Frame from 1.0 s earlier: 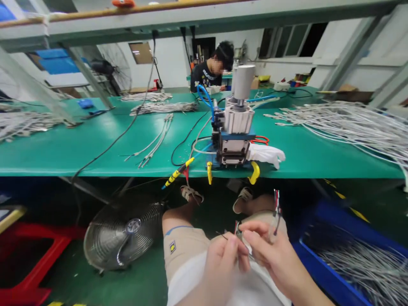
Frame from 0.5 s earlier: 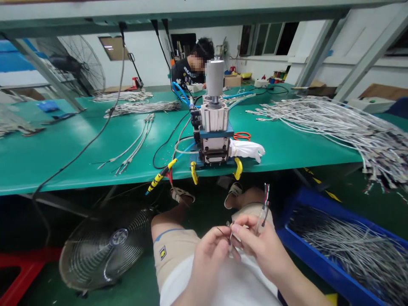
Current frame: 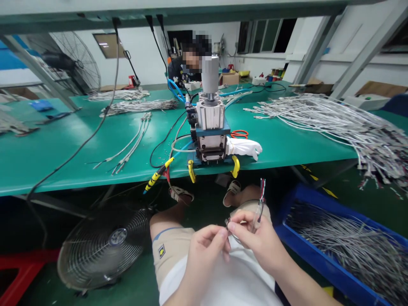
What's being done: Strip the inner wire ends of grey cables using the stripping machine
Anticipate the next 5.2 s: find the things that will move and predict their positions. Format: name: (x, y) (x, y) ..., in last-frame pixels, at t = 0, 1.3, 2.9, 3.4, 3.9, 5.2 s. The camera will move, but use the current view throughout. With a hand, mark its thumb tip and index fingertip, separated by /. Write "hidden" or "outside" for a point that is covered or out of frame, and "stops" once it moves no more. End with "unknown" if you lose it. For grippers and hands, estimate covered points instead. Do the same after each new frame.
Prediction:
grey cable with coloured inner wires: (228, 229) (225, 229) outside (125, 144) stops
grey cable with coloured inner wires: (254, 232) (250, 225) hidden hidden (222, 241) (204, 238)
left hand: (226, 229)/(228, 245) (222, 226)/(224, 237) unknown
right hand: (227, 223)/(231, 230) (225, 216)/(226, 223) unknown

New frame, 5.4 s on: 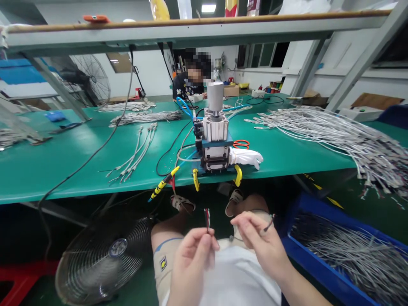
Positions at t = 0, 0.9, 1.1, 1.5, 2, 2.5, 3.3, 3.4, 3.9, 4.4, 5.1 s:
grey cable with coloured inner wires: (235, 241) (237, 241) (237, 239) (236, 240) (236, 240) (235, 240) (236, 242) (235, 240) (234, 241) (237, 235) (242, 233)
left hand: (208, 233)/(211, 233) (223, 233)/(226, 239) (225, 234)/(224, 238) (223, 232)/(223, 239) (225, 234)/(223, 236) (224, 232)/(223, 240) (222, 234)/(223, 242) (221, 234)/(224, 239) (221, 234)/(226, 244) (207, 215)/(210, 211) (181, 159)/(180, 168)
right hand: (240, 216)/(232, 224) (228, 223)/(225, 228) (230, 217)/(229, 219) (229, 218)/(227, 226) (228, 218)/(228, 220) (229, 216)/(224, 221) (224, 223)/(226, 229) (228, 215)/(231, 223) (223, 224)/(224, 224) (224, 225)/(226, 231) (224, 231)/(224, 235)

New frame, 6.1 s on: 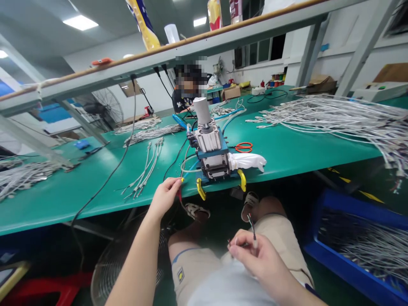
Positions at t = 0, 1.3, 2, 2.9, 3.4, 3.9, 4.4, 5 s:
grey cable with coloured inner wires: (249, 247) (246, 248) (243, 250) (244, 255) (243, 251) (242, 252) (241, 262) (241, 260)
yellow and black pen-shaped tool: (177, 184) (177, 186) (169, 198) (171, 196) (168, 193) hidden hidden (176, 191)
left hand: (182, 180)/(184, 181) (186, 180)/(186, 182) (185, 182)/(186, 185) (183, 181)/(183, 190) (185, 179)/(180, 187) (186, 181)/(184, 187) (186, 180)/(185, 184) (181, 192)/(183, 184)
right hand: (230, 246)/(233, 253) (229, 245)/(232, 252) (225, 250)/(230, 256) (225, 252)/(227, 260) (224, 248)/(227, 254) (224, 250)/(226, 257) (221, 262)/(225, 269) (222, 261)/(227, 268)

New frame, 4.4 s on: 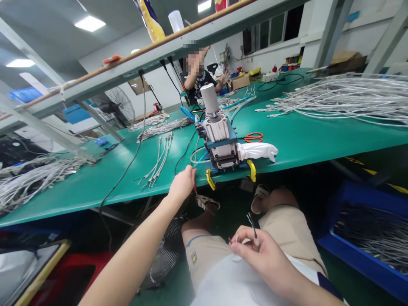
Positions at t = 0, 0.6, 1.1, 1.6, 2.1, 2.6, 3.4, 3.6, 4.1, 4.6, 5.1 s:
grey cable with coloured inner wires: (250, 245) (250, 243) (252, 241) (250, 243) (248, 244) (243, 245) (246, 246) (246, 246) (256, 249) (263, 245) (261, 245)
left hand: (195, 170)/(194, 174) (191, 181)/(192, 174) (191, 181)/(190, 175) (188, 185)/(186, 181) (183, 188)/(183, 184) (180, 186)/(184, 187) (175, 183)/(184, 185) (181, 183)/(185, 188) (183, 208)/(183, 197) (248, 251)/(254, 252) (246, 244)/(250, 250)
right hand: (230, 243)/(234, 250) (231, 242)/(236, 250) (233, 240)/(237, 248) (232, 243)/(237, 252) (230, 244)/(235, 253) (226, 246)/(232, 255) (229, 245)/(235, 255) (229, 247)/(234, 256) (236, 248)/(240, 257) (245, 242)/(247, 251) (246, 239)/(246, 240)

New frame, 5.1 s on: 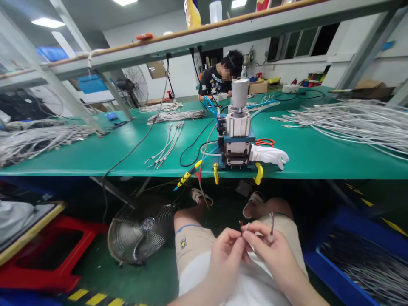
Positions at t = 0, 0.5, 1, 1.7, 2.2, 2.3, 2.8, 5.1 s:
grey cable with coloured inner wires: (258, 241) (257, 240) (257, 240) (255, 240) (255, 240) (255, 240) (254, 240) (288, 195)
left hand: (244, 236)/(245, 244) (245, 234)/(245, 241) (241, 234)/(242, 241) (238, 232)/(238, 238) (241, 234)/(242, 239) (241, 234)/(242, 240) (237, 233)/(239, 242) (273, 195)/(271, 208)
right hand: (245, 232)/(243, 234) (244, 228)/(245, 236) (244, 227)/(245, 236) (244, 226)/(245, 236) (241, 228)/(239, 235) (242, 226)/(240, 232) (243, 224)/(243, 234) unknown

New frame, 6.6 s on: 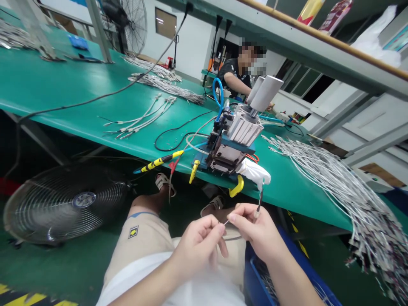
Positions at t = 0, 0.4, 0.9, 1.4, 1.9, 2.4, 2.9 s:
grey cable with coloured inner wires: (235, 238) (233, 236) (235, 236) (234, 234) (230, 230) (235, 221) (237, 222)
left hand: (225, 225)/(222, 240) (226, 225)/(226, 237) (226, 225)/(226, 237) (229, 223)/(228, 243) (224, 211)/(224, 231) (226, 187)/(228, 203) (230, 215)/(229, 233)
right hand: (228, 215)/(232, 224) (224, 213)/(228, 223) (227, 214)/(229, 223) (227, 212)/(230, 220) (224, 199)/(221, 206) (248, 189)/(244, 191) (234, 203)/(235, 205)

